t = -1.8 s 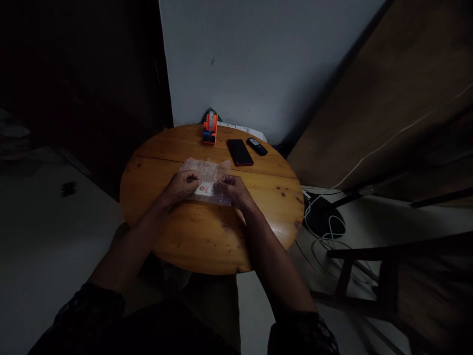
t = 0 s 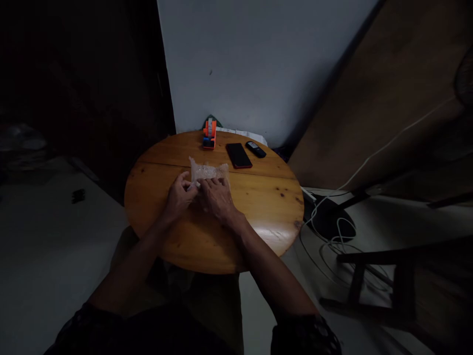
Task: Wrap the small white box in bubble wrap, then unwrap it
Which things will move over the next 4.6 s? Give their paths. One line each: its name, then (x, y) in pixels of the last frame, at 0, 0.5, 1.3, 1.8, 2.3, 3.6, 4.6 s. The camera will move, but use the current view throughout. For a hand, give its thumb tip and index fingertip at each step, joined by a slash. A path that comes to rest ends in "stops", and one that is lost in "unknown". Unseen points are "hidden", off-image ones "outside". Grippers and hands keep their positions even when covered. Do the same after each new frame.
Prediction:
clear bubble wrap sheet: (208, 177) (211, 178) (213, 185) (210, 184) (207, 183) (204, 178) (206, 183)
small white box with red logo: hidden hidden (210, 194) (207, 194) (204, 194) (200, 188) (204, 193)
left hand: (198, 186)/(192, 173) (198, 197)/(202, 197) (203, 195)/(208, 190) (203, 195)/(209, 190) (204, 196)/(209, 191) (202, 191)/(204, 179) (205, 190)/(208, 188)
right hand: (199, 196)/(196, 183) (211, 192)/(202, 176) (222, 194)/(233, 185) (222, 194)/(228, 178) (215, 189)/(218, 175) (205, 197)/(201, 175) (219, 180)/(221, 172)

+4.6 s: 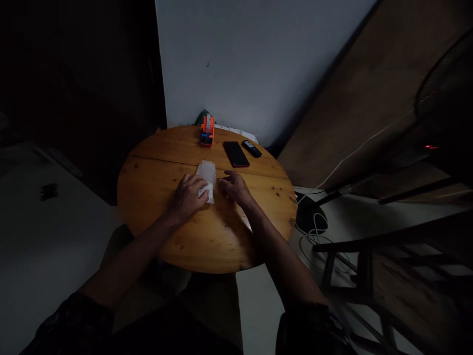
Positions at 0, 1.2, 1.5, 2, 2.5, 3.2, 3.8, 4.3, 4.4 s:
clear bubble wrap sheet: (206, 181) (205, 178) (206, 179) (204, 186) (204, 193) stops
left hand: (205, 189)/(209, 187) (203, 190)/(209, 183) (203, 189)/(204, 185) (202, 189)/(195, 171) (204, 194)/(202, 186) (205, 192)/(204, 177) stops
right hand: (218, 179)/(220, 170) (203, 177)/(208, 174) (207, 177)/(211, 176) (211, 187)/(209, 185) (206, 204)/(206, 193) (210, 186)/(207, 190) (208, 192)/(207, 185) (208, 190)/(207, 187) (209, 190)/(209, 188)

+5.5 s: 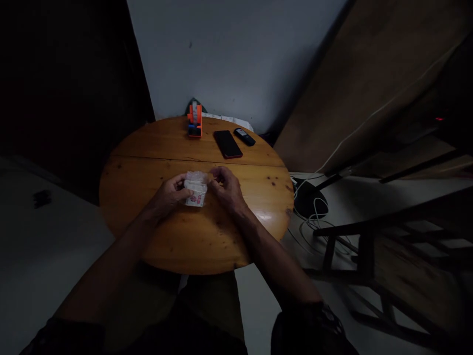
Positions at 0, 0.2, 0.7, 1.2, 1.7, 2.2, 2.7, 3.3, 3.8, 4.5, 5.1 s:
small white box with red logo: (194, 197) (196, 197) (197, 196) (196, 192) (195, 188) stops
left hand: (195, 192)/(196, 178) (195, 193)/(198, 177) (195, 190)/(197, 179) (195, 184)/(196, 180) (192, 179)/(194, 178) (191, 177)/(194, 178) (192, 179)/(193, 178) (190, 179)/(186, 168) (188, 179)/(184, 167) (182, 178)/(182, 177) (188, 181)/(189, 179)
right hand: (209, 180)/(209, 173) (204, 179)/(209, 163) (197, 174)/(201, 174) (196, 178)/(195, 181) (199, 180)/(192, 184) (195, 188)/(190, 185) (195, 188)/(191, 188) (199, 188)/(194, 176) (201, 182)/(200, 176) (207, 177)/(204, 171) (204, 180)/(200, 175)

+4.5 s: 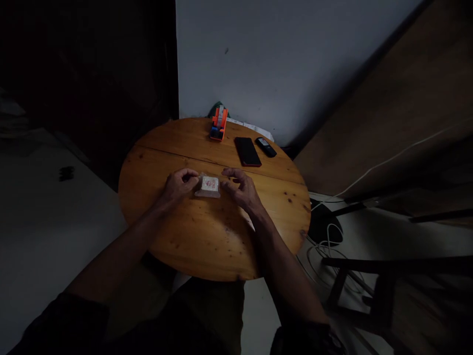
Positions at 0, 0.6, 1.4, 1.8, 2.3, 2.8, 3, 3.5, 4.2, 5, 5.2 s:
clear bubble wrap sheet: (208, 185) (210, 186) (214, 188) (211, 193) (206, 192) (213, 191) (212, 191) (210, 190) (215, 183) (211, 186) (214, 196)
small white box with red logo: (210, 186) (210, 187) (211, 193) (204, 201) (199, 201) (204, 206) (204, 205) (206, 206) (212, 197) stops
left hand: (199, 178)/(198, 177) (204, 181)/(205, 180) (208, 183)/(204, 183) (212, 187)/(211, 180) (205, 184)/(202, 186) (208, 189)/(206, 176) (208, 190)/(207, 187) (203, 184)/(206, 175) (191, 177)/(192, 177) (202, 184)/(204, 182) (201, 196)/(206, 197)
right hand: (224, 182)/(222, 175) (220, 184)/(216, 178) (229, 172)/(227, 176) (243, 164)/(238, 172) (217, 190)/(218, 170) (226, 173)/(233, 163) (230, 173)/(237, 163) (224, 180)/(225, 172) (239, 174)/(240, 168) (230, 178)/(224, 172) (225, 205)/(222, 207)

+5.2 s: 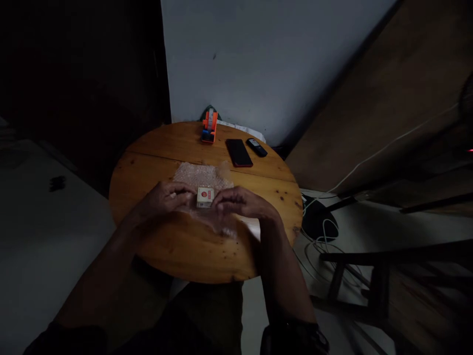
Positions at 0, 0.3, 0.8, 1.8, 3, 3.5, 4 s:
clear bubble wrap sheet: (205, 197) (203, 202) (203, 200) (194, 194) (201, 200) stops
small white box with red logo: (205, 197) (204, 197) (217, 185) (255, 189) (255, 189) (254, 189) (208, 185)
left hand: (192, 198)/(198, 199) (197, 205)/(199, 189) (207, 224)/(206, 183) (204, 221)/(210, 202) (222, 203)/(226, 185) (231, 219)/(230, 192) (230, 217)/(229, 200)
right hand: (216, 206)/(213, 208) (212, 200)/(214, 193) (219, 194)/(219, 180) (170, 202)/(178, 196) (224, 206)/(226, 198) (252, 195)/(257, 182) (202, 192)/(201, 185)

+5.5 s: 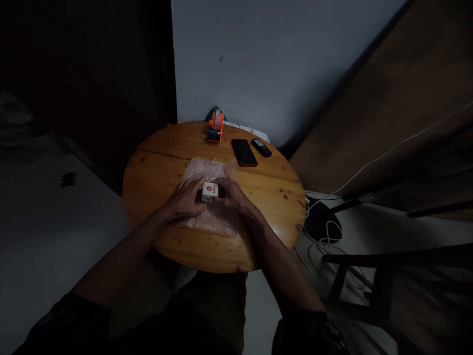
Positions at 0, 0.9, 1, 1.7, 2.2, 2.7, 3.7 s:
clear bubble wrap sheet: (208, 198) (209, 199) (209, 197) (213, 180) (212, 181) stops
left hand: (203, 205)/(206, 177) (193, 222)/(195, 226) (193, 220)/(195, 225) (205, 182)/(203, 182) (210, 184)/(206, 185) (210, 183)/(206, 185) (194, 187)/(189, 186)
right hand: (211, 200)/(211, 188) (210, 200)/(210, 184) (209, 200)/(209, 185) (219, 185)/(223, 186) (220, 183)/(224, 180) (217, 188)/(213, 185) (208, 193)/(201, 188)

